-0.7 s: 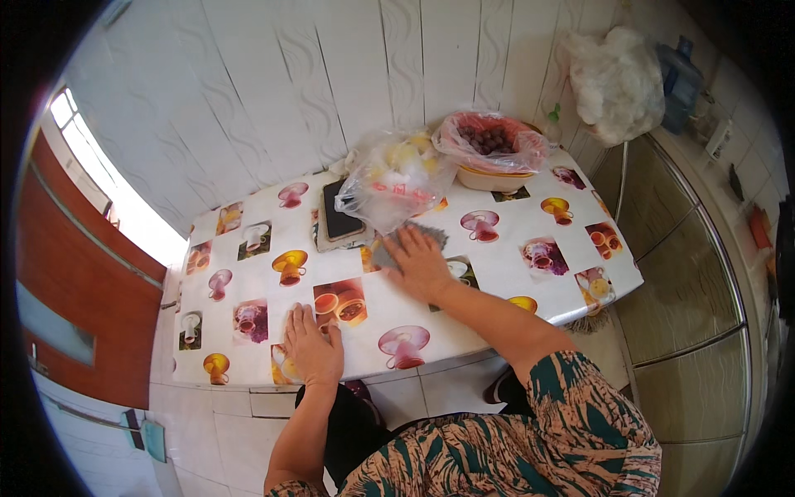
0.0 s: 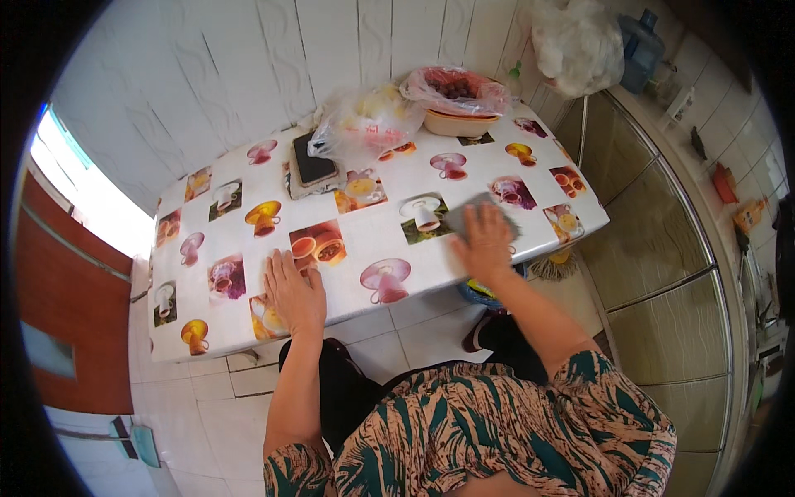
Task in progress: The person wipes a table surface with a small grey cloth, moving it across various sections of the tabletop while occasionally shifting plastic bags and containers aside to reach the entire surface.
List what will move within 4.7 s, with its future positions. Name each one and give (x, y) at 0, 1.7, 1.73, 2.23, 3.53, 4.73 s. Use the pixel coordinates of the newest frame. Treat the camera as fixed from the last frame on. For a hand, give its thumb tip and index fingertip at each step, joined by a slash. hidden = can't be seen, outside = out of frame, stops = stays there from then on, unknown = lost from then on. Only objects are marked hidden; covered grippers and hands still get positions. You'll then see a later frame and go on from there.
small grey cloth: (481, 220) (404, 182) (412, 182) (395, 180) (299, 232) (198, 179)
left hand: (311, 266)/(288, 252) (408, 197)/(398, 172) (415, 197)/(407, 172) (401, 196)/(388, 171) (313, 250)/(294, 224) (204, 184)/(188, 181)
right hand: (455, 239)/(474, 205) (489, 223)/(506, 200) unknown

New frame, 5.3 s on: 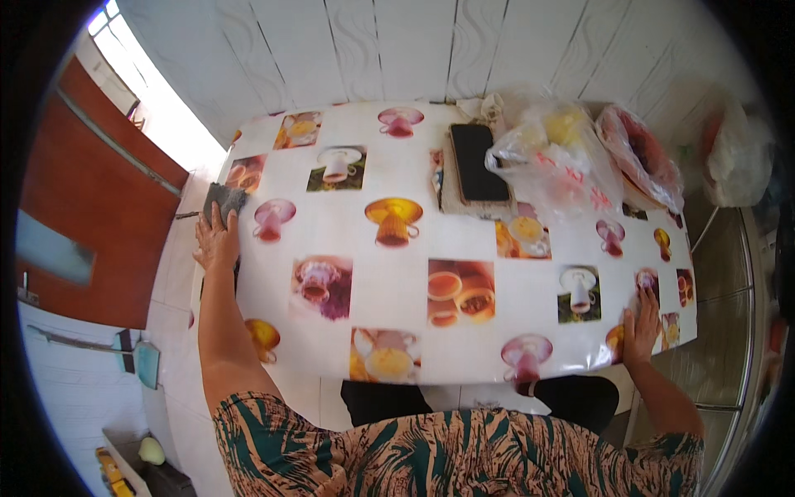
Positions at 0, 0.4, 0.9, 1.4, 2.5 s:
small grey cloth: (224, 205) (200, 294) (444, 327) (392, 282) (384, 146)
left hand: (233, 213)/(212, 204) (226, 296)/(203, 281) (449, 349)/(436, 316) (403, 306)/(372, 271) (393, 156)/(377, 132)
right hand: (629, 313)/(643, 291) (623, 302)/(639, 282) (619, 296)/(636, 277) (619, 296)/(636, 276) (620, 312)/(639, 290)

